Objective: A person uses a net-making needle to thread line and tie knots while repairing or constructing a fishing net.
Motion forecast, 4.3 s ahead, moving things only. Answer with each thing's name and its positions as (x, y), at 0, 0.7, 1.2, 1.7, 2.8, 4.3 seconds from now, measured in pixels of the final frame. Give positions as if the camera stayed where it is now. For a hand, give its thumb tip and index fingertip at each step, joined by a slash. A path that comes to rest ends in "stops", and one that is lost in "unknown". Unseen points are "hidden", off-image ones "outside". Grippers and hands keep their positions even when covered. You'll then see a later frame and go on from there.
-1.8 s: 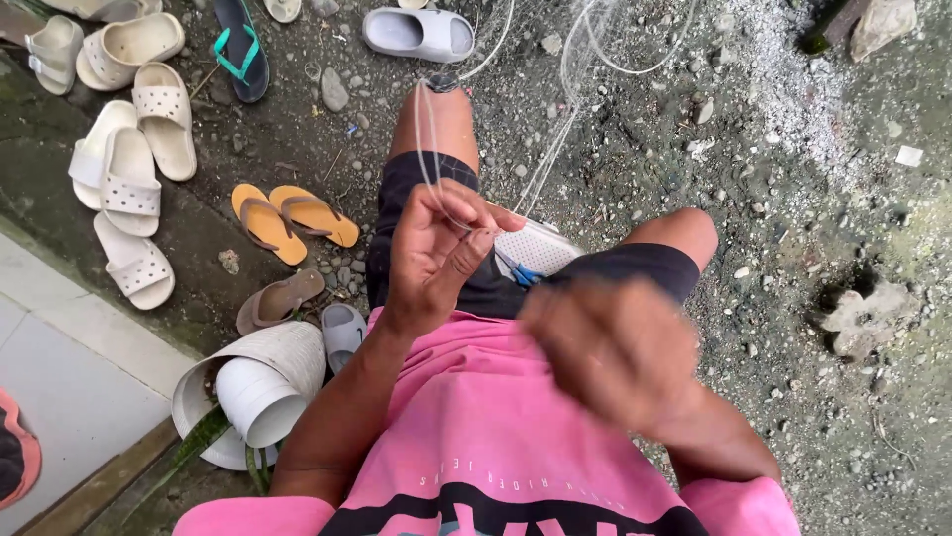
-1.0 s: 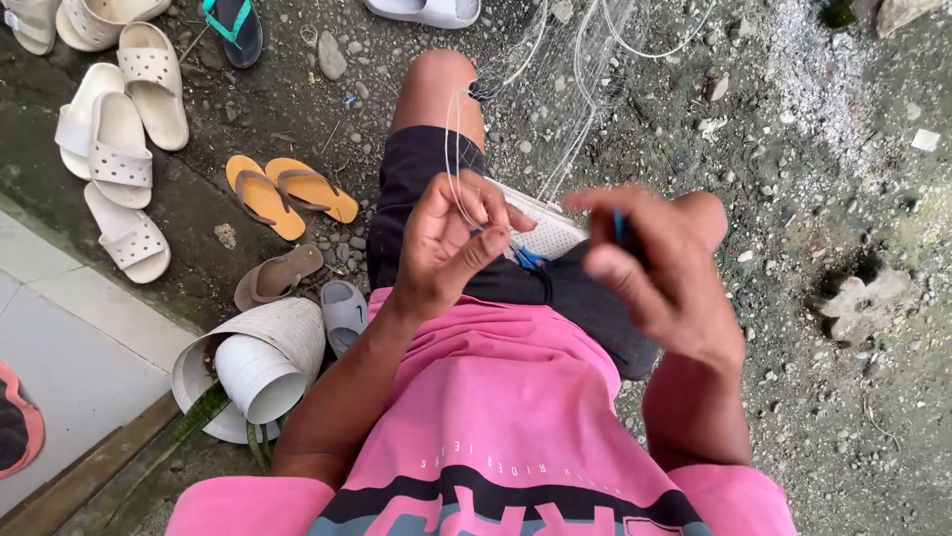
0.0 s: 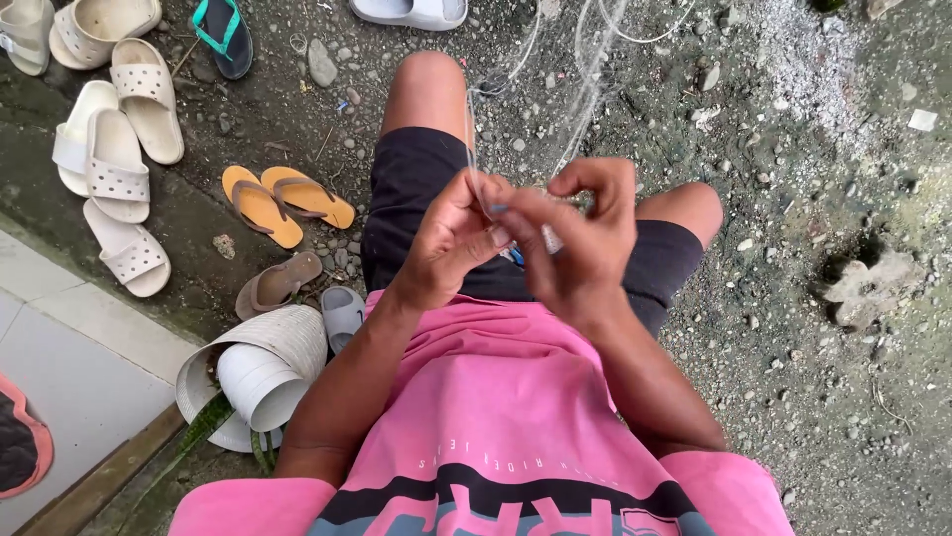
blue netting needle: (513, 214) (549, 205) (672, 209) (515, 241) (592, 262) (514, 217)
clear fishing net with white cord and sinker: (550, 82) (538, 91) (544, 89) (537, 93) (523, 106) (524, 107)
left hand: (503, 234)/(490, 218) (523, 288)/(477, 222) (488, 302)/(473, 217) (488, 300)/(475, 226) (493, 236)/(472, 225) (472, 192)/(474, 228)
right hand: (506, 231)/(498, 215) (556, 215)/(543, 201) (693, 208)/(678, 199) (515, 238)/(521, 230) (558, 267)/(546, 259) (512, 212)/(525, 215)

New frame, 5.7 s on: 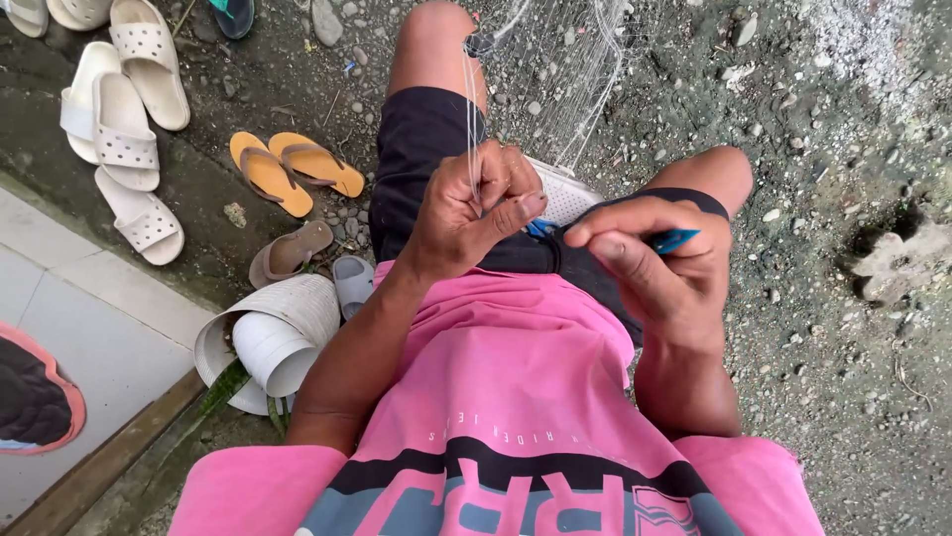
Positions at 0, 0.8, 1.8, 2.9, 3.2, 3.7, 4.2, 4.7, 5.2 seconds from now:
blue netting needle: (666, 241) (594, 202) (571, 191) (601, 233) (634, 169) (598, 180) (594, 180) (604, 229) (626, 238)
clear fishing net with white cord and sinker: (550, 74) (565, 74) (560, 80) (555, 81) (560, 83) (543, 79) (549, 84) (549, 93) (551, 98)
left hand: (539, 200)/(486, 209) (518, 205)/(501, 222) (543, 260)/(488, 210) (527, 214)/(493, 215) (516, 211)/(493, 217) (503, 170)/(484, 192) (510, 186)/(490, 200) (525, 190)/(495, 205) (529, 198)/(497, 209)
right hand: (601, 238)/(584, 232) (551, 192)/(563, 181) (556, 184)/(568, 186) (578, 228)/(582, 219) (590, 182)/(579, 174) (586, 193)/(571, 139) (566, 190)/(571, 151) (562, 228)/(556, 222) (574, 236)/(564, 228)

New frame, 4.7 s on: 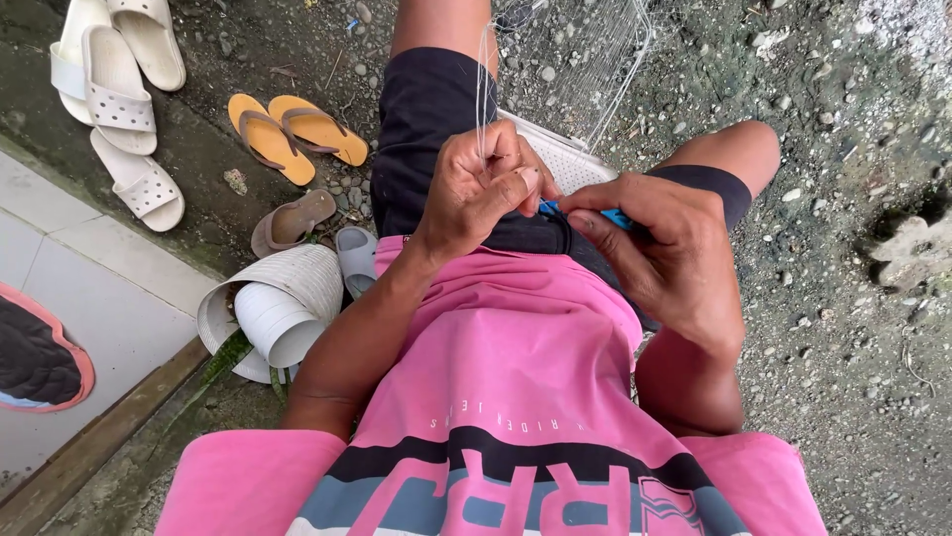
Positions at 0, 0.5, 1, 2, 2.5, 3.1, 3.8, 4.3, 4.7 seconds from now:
blue netting needle: (619, 219) (643, 229) (631, 157) (595, 193) (569, 179) (624, 181) (665, 154) (685, 179) (688, 179)
clear fishing net with white cord and sinker: (565, 63) (567, 69) (569, 58) (584, 52) (590, 34) (572, 47) (614, 39) (644, 53) (642, 59)
left hand: (534, 172)/(501, 187) (538, 181)/(503, 192) (543, 162)/(494, 187) (528, 191)/(510, 193) (504, 139)/(519, 188) (547, 174)/(499, 181) (542, 115)/(549, 122) (584, 155)/(543, 144) (595, 172)/(551, 169)
right hand: (573, 216)/(567, 209) (586, 225)/(575, 216) (586, 173)/(562, 162) (565, 175)/(580, 174) (550, 163)/(551, 131) (582, 202)/(618, 180) (602, 145)/(612, 145) (620, 160)/(641, 161) (624, 158)/(645, 160)

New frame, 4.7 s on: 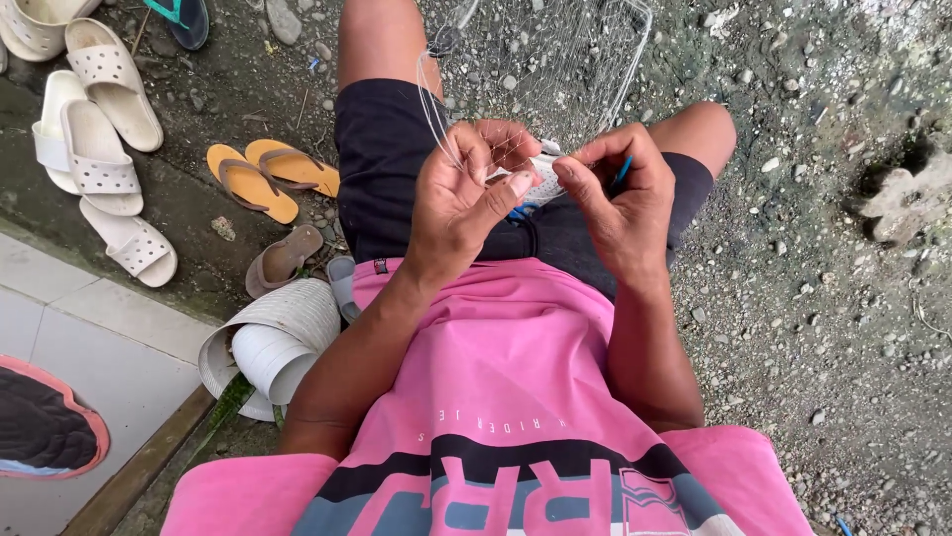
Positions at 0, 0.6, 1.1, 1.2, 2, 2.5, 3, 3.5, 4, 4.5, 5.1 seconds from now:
blue netting needle: (623, 171) (557, 174) (550, 155) (554, 161) (631, 122) (546, 204) (595, 127) (529, 157) (476, 395) (533, 197) (577, 230)
clear fishing net with white cord and sinker: (553, 67) (514, 73) (509, 63) (508, 61) (497, 54) (491, 55) (504, 62) (520, 50) (512, 45) (503, 43) (490, 56)
left hand: (525, 179)/(483, 182) (509, 176)/(470, 186) (500, 156)/(460, 165) (498, 153)/(458, 163) (478, 165)/(454, 168) (511, 167)/(463, 182) (478, 181)/(458, 189) (490, 201)/(463, 198) (465, 210)/(443, 193) (446, 237)/(444, 196) (441, 171)/(439, 193)
right hand: (559, 160)/(580, 159) (545, 170)/(543, 152) (533, 149)/(528, 130) (530, 151)/(527, 137) (623, 133)/(627, 103) (535, 216)/(549, 184) (594, 132)/(561, 114) (535, 161)/(538, 147) (458, 395)/(449, 394) (516, 199)/(527, 191) (557, 249)/(568, 196)

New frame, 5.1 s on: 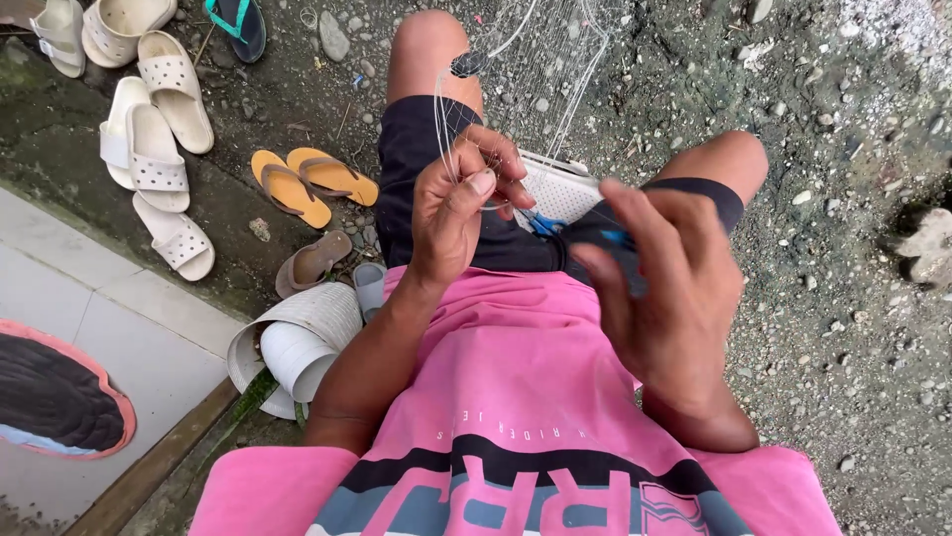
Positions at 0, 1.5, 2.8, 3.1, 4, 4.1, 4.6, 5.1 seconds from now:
blue netting needle: (613, 238) (532, 182) (533, 148) (575, 145) (679, 138) (638, 214) (558, 193) (557, 183)
clear fishing net with white cord and sinker: (538, 74) (542, 68) (585, 6) outside (561, 29) (563, 28) (558, 39) (577, 20)
left hand: (485, 178)/(481, 199) (508, 211)/(480, 202) (514, 168)/(525, 185) (535, 187)/(510, 181) (523, 187)/(484, 200) (530, 177)/(483, 199) (527, 227)/(473, 216) (489, 166)/(499, 194)
right hand: (593, 254)/(606, 206) (547, 177)/(546, 164) (538, 148)/(533, 126) (401, 406)/(389, 385) (665, 168)/(670, 143) (608, 225)/(615, 197) (564, 193)/(546, 186) (542, 178)/(544, 162)

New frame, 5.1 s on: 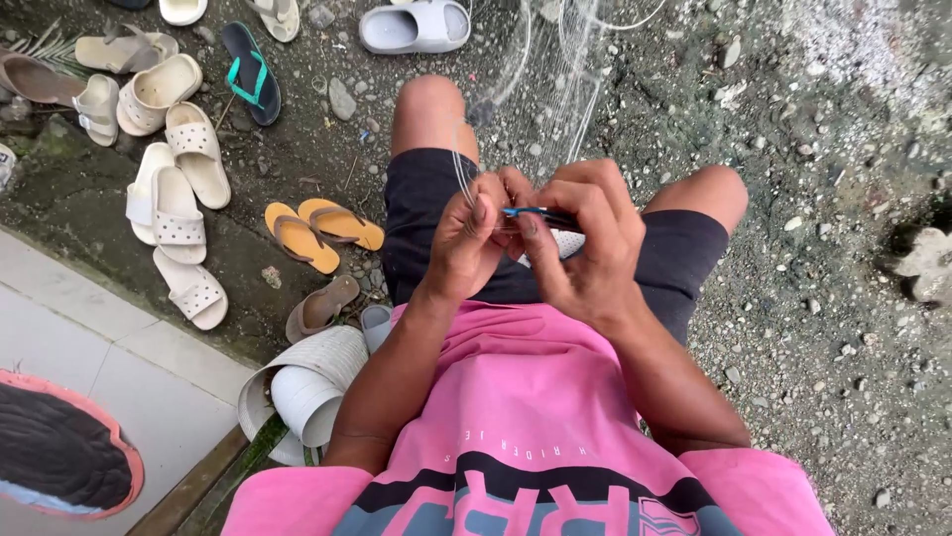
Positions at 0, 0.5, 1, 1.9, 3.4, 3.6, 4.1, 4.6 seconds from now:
blue netting needle: (541, 217) (483, 304) (534, 255) (600, 182) (334, 300) (334, 300) (342, 294) (349, 294)
clear fishing net with white cord and sinker: (550, 82) outside outside outside (475, 57) (476, 62) (486, 69) (495, 80)
small blue-handled snips: (539, 260) (539, 260) (539, 260) (539, 260) (531, 183) (501, 207) (485, 199) (488, 197)
left hand: (482, 206)/(493, 231) (545, 210)/(495, 220) (526, 230)/(489, 216) (525, 200)/(464, 221) (388, 213)/(410, 215) (392, 212)/(414, 214) (406, 210)/(428, 216) (412, 211)/(433, 216)
right hand: (528, 214)/(529, 200) (441, 371)/(423, 338) (535, 235)/(554, 188) (561, 185)/(542, 186) (537, 200)/(523, 184) (502, 218)/(495, 206) (485, 205)/(486, 196) (488, 206)/(489, 199)

